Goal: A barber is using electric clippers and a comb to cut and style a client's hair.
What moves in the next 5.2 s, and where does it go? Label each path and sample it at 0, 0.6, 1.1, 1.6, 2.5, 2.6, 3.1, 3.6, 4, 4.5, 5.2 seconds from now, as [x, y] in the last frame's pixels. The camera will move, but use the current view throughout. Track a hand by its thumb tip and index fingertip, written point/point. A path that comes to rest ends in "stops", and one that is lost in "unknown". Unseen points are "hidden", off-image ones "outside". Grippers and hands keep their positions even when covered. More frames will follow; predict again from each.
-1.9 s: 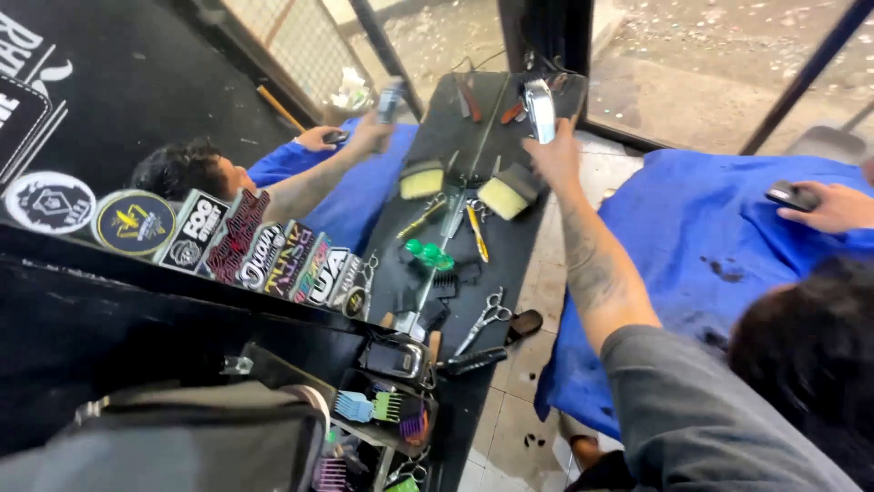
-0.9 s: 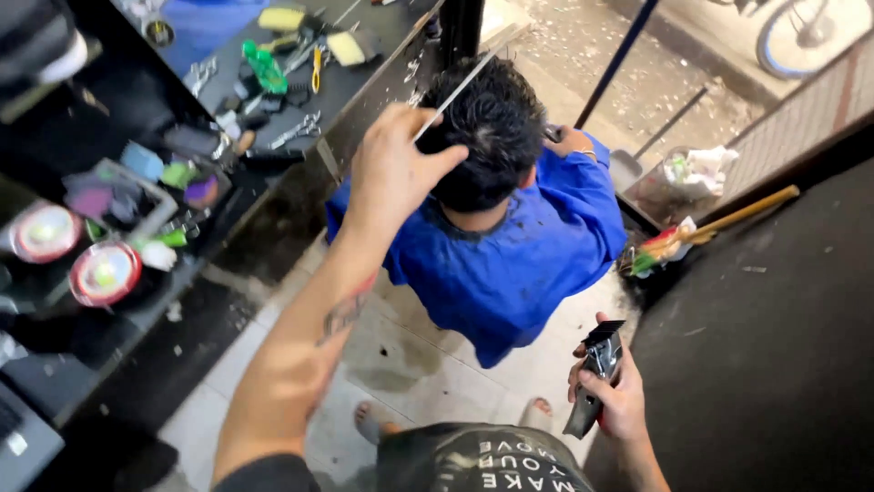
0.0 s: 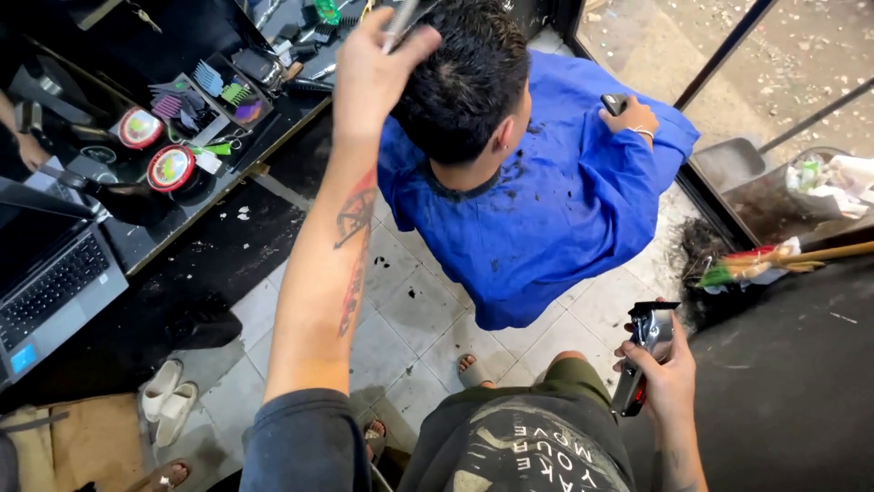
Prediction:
silver electric hair clipper: [642, 355] [697, 263] [706, 261] [681, 262] [572, 138] [563, 136] [560, 120] [510, 167] [558, 147] [562, 112] [563, 129]
white barber comb: [402, 19] [432, 102] [484, 127] [461, 103] [498, 152] [493, 148] [490, 133] [492, 126] [493, 154] [494, 124] [491, 151]
left hand: [416, 34]/[405, 27] [426, 146]/[423, 135] [463, 166]/[465, 154] [438, 145]/[438, 138] [473, 179]/[472, 180] [468, 173]/[466, 173] [462, 159]/[462, 157] [464, 162]/[465, 160] [471, 177]/[471, 174] [465, 155]/[467, 151] [469, 175]/[468, 171]
right hand: [627, 342]/[658, 305] [680, 260]/[690, 207] [688, 269]/[698, 206] [659, 270]/[674, 209] [576, 175]/[571, 109] [574, 169]/[560, 111] [570, 148]/[551, 94] [526, 183]/[497, 141] [568, 172]/[547, 121] [575, 138]/[551, 89] [572, 158]/[553, 107]

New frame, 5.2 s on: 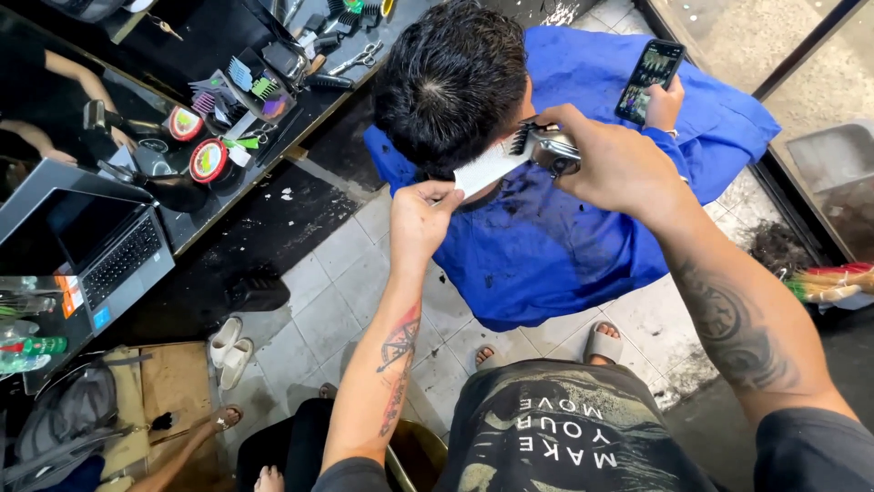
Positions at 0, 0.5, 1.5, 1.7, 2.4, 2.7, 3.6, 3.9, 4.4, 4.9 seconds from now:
silver electric hair clipper: [557, 152] [552, 131] [554, 121] [509, 158] [566, 98] [504, 150] [514, 151] [559, 126] [519, 142] [555, 99]
white barber comb: [486, 167] [482, 143] [484, 126] [487, 121] [480, 111] [487, 112] [489, 116] [481, 150] [488, 115] [469, 101]
left hand: [462, 192]/[462, 186] [451, 174]/[454, 173] [452, 162]/[455, 156] [452, 162]/[456, 156] [445, 149]/[450, 149] [452, 154]/[454, 148] [457, 161]/[460, 157] [459, 170]/[460, 166] [458, 158]/[463, 157] [434, 140]/[434, 139]
right hand: [566, 184]/[547, 126] [562, 155]/[541, 104] [568, 155]/[542, 98] [532, 179]/[498, 125] [573, 117]/[555, 69] [531, 172]/[493, 122] [536, 171]/[500, 119] [576, 160]/[545, 105] [543, 161]/[501, 112] [579, 124]/[538, 70]

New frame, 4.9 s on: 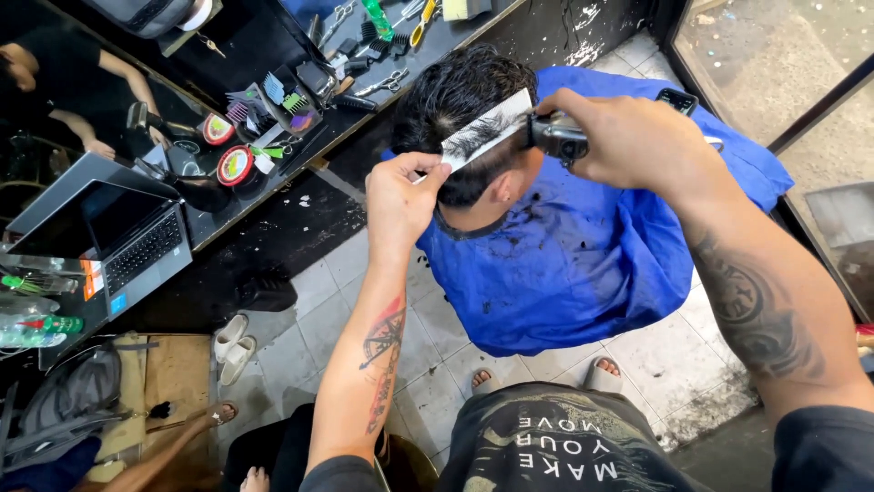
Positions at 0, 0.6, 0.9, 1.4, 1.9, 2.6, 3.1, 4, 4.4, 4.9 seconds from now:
silver electric hair clipper: [561, 139] [521, 178] [569, 155] [548, 264] [618, 346] [630, 429] [619, 461] [640, 396] [653, 385] [560, 288]
white barber comb: [481, 134] [494, 152] [491, 157] [360, 159] [499, 168] [389, 93] [453, 77] [413, 83] [461, 207] [467, 224]
left hand: [445, 167]/[445, 165] [468, 194]/[469, 189] [462, 184]/[463, 181] [351, 213]/[382, 198] [475, 201]/[481, 194] [405, 124]/[386, 108] [449, 121]/[431, 103] [375, 121]/[381, 112] [423, 221]/[430, 214] [435, 231]/[435, 229]
right hand: [582, 165]/[547, 111] [542, 202]/[510, 155] [583, 181]/[557, 134] [565, 295]/[536, 239] [621, 379]/[603, 323] [606, 432]/[640, 385] [598, 459]/[647, 430] [624, 389]/[679, 366] [629, 395]/[671, 350] [545, 313]/[576, 266]

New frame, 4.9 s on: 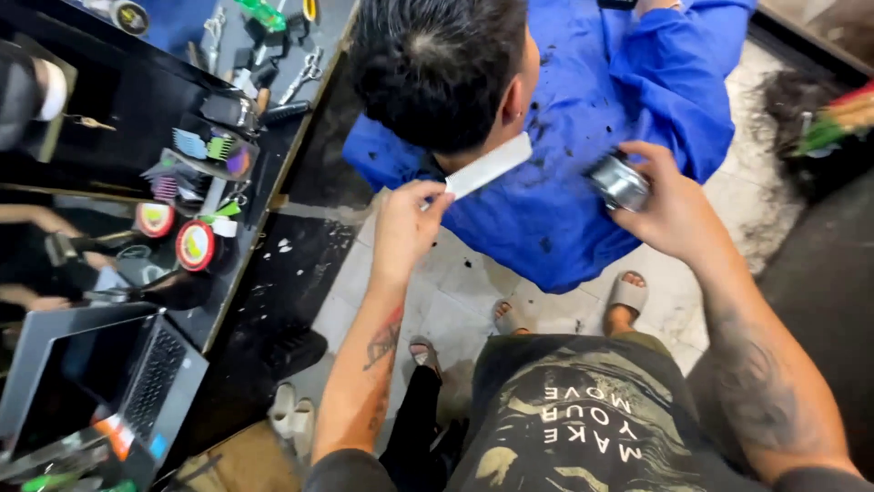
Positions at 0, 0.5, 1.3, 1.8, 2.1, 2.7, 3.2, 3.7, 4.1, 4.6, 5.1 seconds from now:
silver electric hair clipper: [619, 183] [548, 171] [500, 160] [542, 120] [478, 160] [534, 138] [508, 170] [484, 162] [527, 161] [483, 161] [498, 133]
white barber comb: [482, 169] [467, 153] [449, 156] [443, 122] [449, 125] [446, 129] [449, 162] [441, 133] [453, 147] [441, 142] [436, 121]
left hand: [451, 196]/[450, 194] [433, 171]/[435, 167] [424, 170]/[428, 163] [401, 147]/[405, 145] [408, 154]/[413, 150] [408, 151]/[411, 148] [414, 169]/[418, 165] [406, 153]/[411, 150] [416, 162]/[419, 158] [414, 163]/[418, 161] [392, 155]/[392, 151]
right hand: [615, 218]/[625, 150] [551, 207]/[547, 140] [510, 186]/[492, 120] [549, 162]/[539, 85] [503, 188]/[469, 118] [536, 178]/[530, 106] [510, 205]/[505, 138] [495, 198]/[479, 129] [525, 197]/[523, 126] [500, 189]/[477, 122] [516, 190]/[495, 115]

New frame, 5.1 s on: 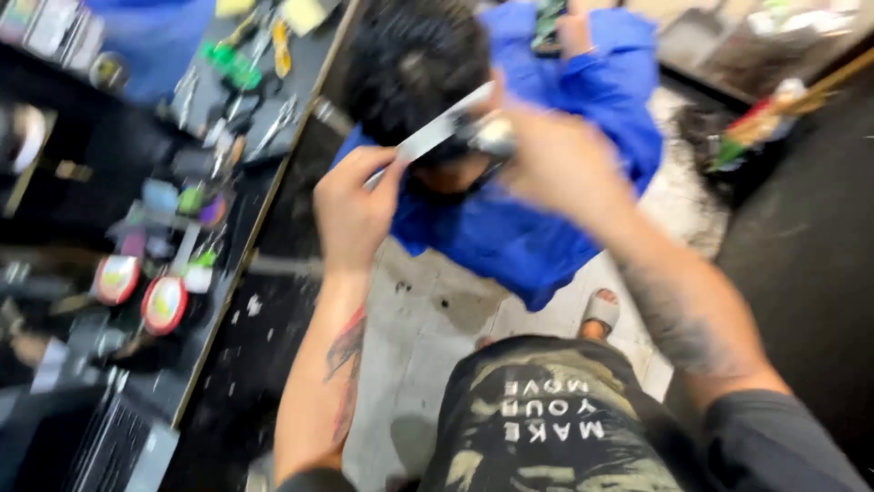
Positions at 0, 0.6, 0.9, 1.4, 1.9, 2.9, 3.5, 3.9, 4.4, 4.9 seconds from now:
silver electric hair clipper: [492, 137] [585, 270] [669, 152] [545, 80] [510, 116] [633, 260] [564, 190] [512, 173] [516, 207] [707, 164]
white barber comb: [437, 128] [449, 127] [548, 207] [471, 126] [473, 97] [447, 101] [466, 193] [451, 141] [417, 171] [373, 94]
left hand: [398, 162]/[398, 158] [425, 175]/[424, 168] [511, 231]/[523, 246] [453, 166]/[453, 163] [456, 145]/[452, 142] [413, 143]/[410, 147] [438, 216]/[432, 217] [415, 169]/[415, 165] [386, 208]/[389, 207] [371, 178]/[376, 173]
right hand: [513, 186]/[488, 121] [600, 292]/[546, 236] [685, 180]/[633, 130] [574, 108]/[533, 60] [540, 135]/[491, 90] [653, 288]/[600, 247] [552, 221]/[566, 160] [520, 205]/[508, 146] [519, 228]/[523, 157] [689, 150]/[696, 134]

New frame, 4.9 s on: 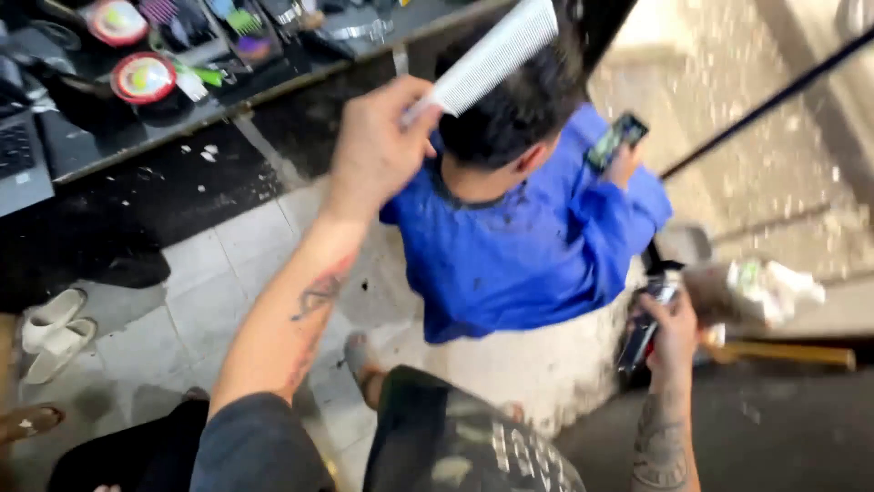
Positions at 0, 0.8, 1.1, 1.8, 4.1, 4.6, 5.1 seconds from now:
silver electric hair clipper: [647, 323] [614, 186] [606, 174] [587, 157] [628, 269] [542, 285] [505, 242]
white barber comb: [488, 59] [470, 135] [465, 138] [462, 150] hidden hidden hidden
left hand: [433, 116]/[438, 116] [540, 161]/[469, 162] [530, 155]/[476, 157] [515, 149]/[477, 161] unknown
right hand: [644, 302]/[656, 297] [590, 199]/[580, 150] [589, 187]/[566, 150] [567, 144]/[550, 115] [627, 284]/[611, 231] [523, 287]/[536, 241] [495, 215]/[511, 195]

